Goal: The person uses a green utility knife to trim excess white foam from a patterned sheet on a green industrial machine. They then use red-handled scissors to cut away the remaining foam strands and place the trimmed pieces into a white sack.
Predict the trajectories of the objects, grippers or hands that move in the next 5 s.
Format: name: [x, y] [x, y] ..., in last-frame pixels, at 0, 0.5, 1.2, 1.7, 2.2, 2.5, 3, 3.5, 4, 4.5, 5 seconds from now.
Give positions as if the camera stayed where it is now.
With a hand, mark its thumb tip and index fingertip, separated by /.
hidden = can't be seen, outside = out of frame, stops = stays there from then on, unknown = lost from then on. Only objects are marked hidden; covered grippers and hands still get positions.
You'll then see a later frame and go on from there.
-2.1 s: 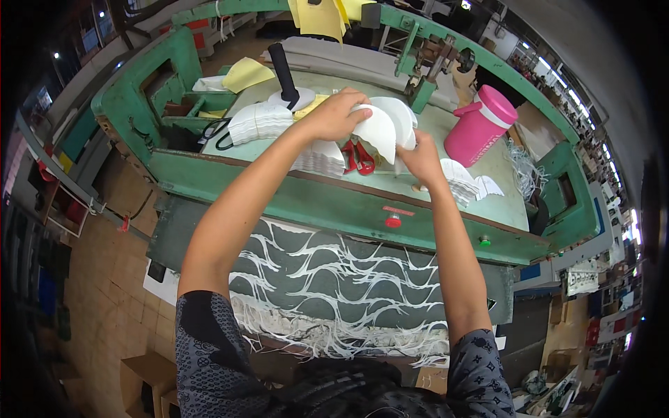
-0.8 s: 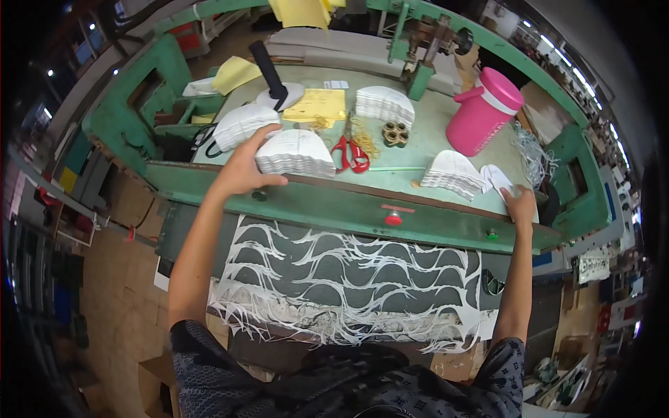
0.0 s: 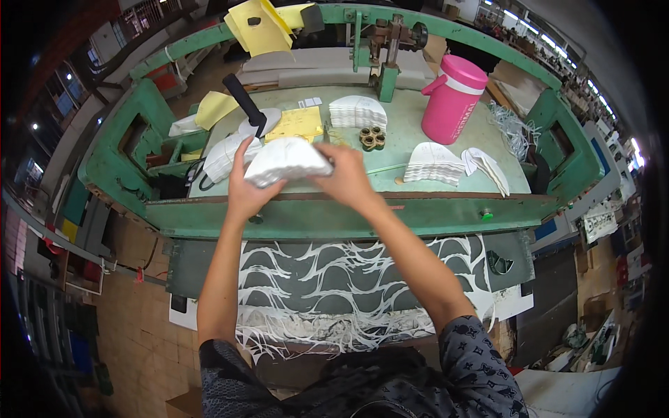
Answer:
stack of white half-moon pieces: [287, 162] [343, 137] [336, 120] stops
curved metal cutting die: [499, 263] [499, 263] [499, 263] [496, 261] [412, 223] [401, 234] [383, 250] [366, 265] stops
large white foam sheet: [355, 263] [355, 263] [365, 270] [367, 259] [355, 235] [355, 235] [358, 237] [357, 267] [358, 268] [361, 254] [361, 254]
tangle of white foam strands: [350, 298] [350, 298] [361, 302] [361, 298] [352, 294] [352, 294] [356, 295] [352, 331] [355, 337] [353, 349] [359, 337]
left hand: [285, 179]/[255, 135] [333, 149]/[322, 123] [346, 354]/[337, 343] [342, 356]/[332, 347] [304, 307]/[301, 305] [254, 260]/[245, 257] [243, 224]/[238, 235] [237, 269]/[234, 282] [229, 303]/[212, 303] [217, 348]/[215, 351] [217, 338]/[206, 339]
right hand: [311, 175]/[314, 145] [355, 159]/[372, 136] [485, 290]/[491, 290] [487, 271]/[496, 276] [405, 225]/[413, 225] [448, 230]/[459, 229] [479, 229]/[483, 239] [486, 275]/[489, 283] [493, 303]/[502, 307] [467, 343]/[464, 342] [455, 346]/[475, 347]

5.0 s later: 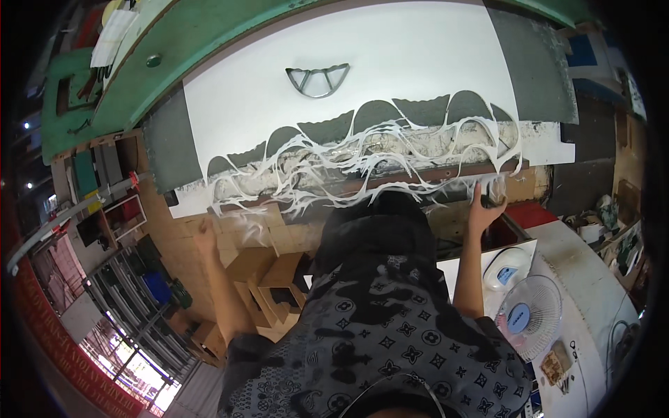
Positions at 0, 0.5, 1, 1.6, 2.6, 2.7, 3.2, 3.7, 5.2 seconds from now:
tangle of white foam strands: [355, 167] [356, 159] [352, 158] [352, 151] [355, 156] [355, 153] [348, 161] [342, 180] [380, 166]
red-handled scissors: outside outside outside outside [171, 202] [179, 211] [197, 191] [220, 185] [237, 161]
left hand: [208, 217]/[203, 221] [199, 193]/[189, 190] [203, 108]/[199, 113] outside [172, 217]/[176, 200] [178, 221]/[186, 204] [196, 203]/[202, 195] [224, 198]/[235, 188] [240, 172]/[249, 164]
right hand: [475, 185]/[503, 192] [439, 173]/[450, 164] [377, 180]/[382, 144] [353, 176]/[368, 153] [211, 203]/[223, 190] [212, 196]/[228, 189] [222, 199]/[232, 207] [260, 248]/[265, 255] [297, 191]/[301, 186]

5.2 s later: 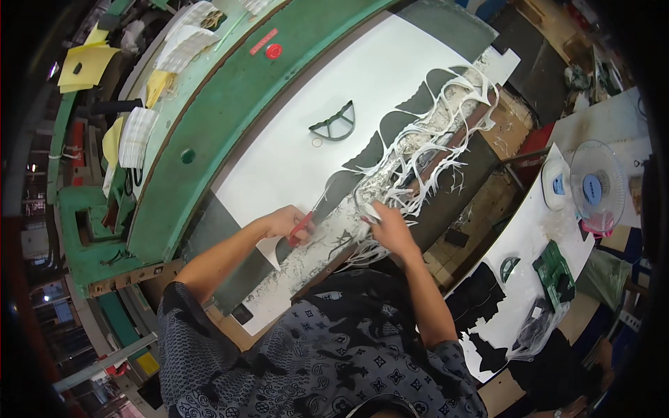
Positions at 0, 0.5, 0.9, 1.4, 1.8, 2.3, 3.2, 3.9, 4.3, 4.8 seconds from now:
tangle of white foam strands: [418, 167] [432, 159] [430, 149] [438, 130] [442, 141] [443, 134] [463, 109] [458, 117] [483, 119] [505, 106]
red-handled scissors: [304, 224] [319, 207] [319, 213] [354, 172] [352, 175] [361, 167] [386, 141] [385, 153] [383, 151] [429, 104]
left hand: [309, 238]/[312, 231] [325, 220]/[332, 208] [327, 222]/[333, 218] [354, 185]/[355, 184] [352, 188]/[358, 184] [359, 180]/[361, 175] [394, 148]/[395, 149] [390, 162]/[394, 163] [385, 161]/[394, 157] [436, 112]/[433, 117]
right hand: [372, 220]/[373, 213] [361, 185]/[370, 160] [372, 166]/[377, 163] [391, 157]/[406, 150] [384, 154]/[394, 150] [398, 153]/[406, 157] [429, 125]/[427, 117] [429, 131]/[433, 127] [489, 109]/[496, 105] [524, 95]/[523, 88]

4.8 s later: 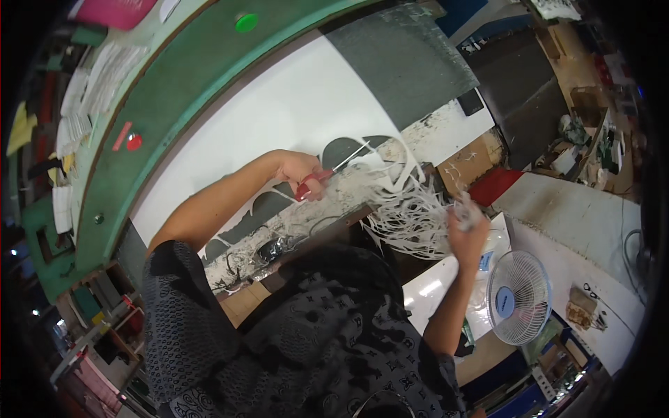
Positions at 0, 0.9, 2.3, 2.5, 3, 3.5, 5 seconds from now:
tangle of white foam strands: [413, 214] [398, 186] [429, 184] [440, 181] [538, 169] [567, 137] [257, 318]
red-handled scissors: [319, 180] [300, 184] [364, 170] [361, 176] [339, 195] hidden hidden
left hand: [318, 199]/[323, 192] [293, 201]/[309, 191] [366, 185]/[368, 176] [355, 192]/[358, 184] [334, 207]/[327, 199] [535, 177]/[532, 120] [270, 354]/[275, 342]
right hand: [448, 209]/[456, 196] [369, 167]/[384, 166] [434, 188]/[436, 186] [452, 186]/[460, 189] [581, 173]/[577, 169] [604, 144]/[598, 137] [266, 298]/[250, 286]

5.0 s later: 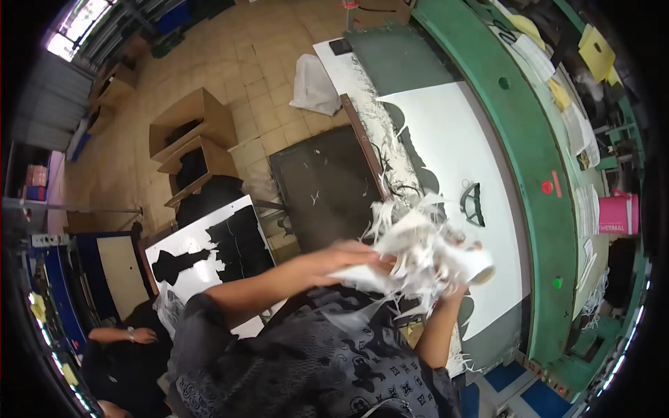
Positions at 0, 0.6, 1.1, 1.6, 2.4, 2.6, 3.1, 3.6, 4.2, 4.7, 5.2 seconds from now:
tangle of white foam strands: [423, 254] [276, 61] [223, 45] [242, 46] [239, 69] [232, 70] [228, 69] [226, 66] outside outside hidden
white woven sack: [314, 86] [314, 86] [314, 86] [314, 86] [318, 68] [318, 68] [312, 85] [318, 105] [296, 26] outside [300, 1]
left hand: [376, 254]/[385, 260] [288, 99]/[279, 90] [223, 51]/[221, 50] [238, 47]/[238, 48] [234, 66]/[233, 64] [228, 68]/[227, 66] [222, 63]/[221, 66] [221, 62]/[220, 63] outside outside [292, 22]/[301, 18]
right hand: [438, 268]/[444, 251] [272, 61]/[277, 48] [274, 1]/outside [303, 59]/[307, 63] [317, 68]/[319, 66] [297, 66]/[304, 60] [293, 83]/[304, 78] [268, 105]/[277, 112] [295, 14]/[297, 13] outside outside

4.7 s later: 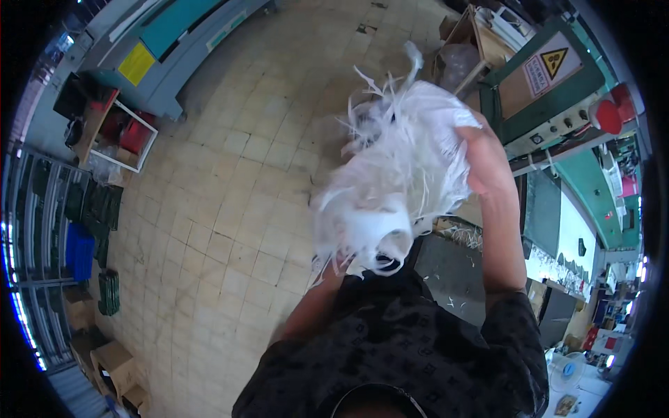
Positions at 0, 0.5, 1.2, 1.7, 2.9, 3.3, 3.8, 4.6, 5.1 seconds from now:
white woven sack: [439, 141] [413, 203] [415, 195] [392, 217] [430, 196] [464, 164] [459, 129] [441, 78] [500, 52]
left hand: [383, 217]/[373, 198] [353, 214]/[350, 196] [292, 192]/[283, 201] [229, 135]/[226, 156] [455, 152]/[459, 150] [484, 162]/[489, 148] [467, 130]/[476, 128] [460, 76]/[472, 80] [558, 15]/[554, 9]
right hand: [441, 127]/[432, 109] [518, 230]/[516, 186] [543, 154]/[539, 152] [539, 204]/[550, 193] [481, 183]/[483, 172] [492, 166]/[495, 148] [491, 154]/[504, 138] [489, 78]/[493, 71] [565, 19]/[570, 25]

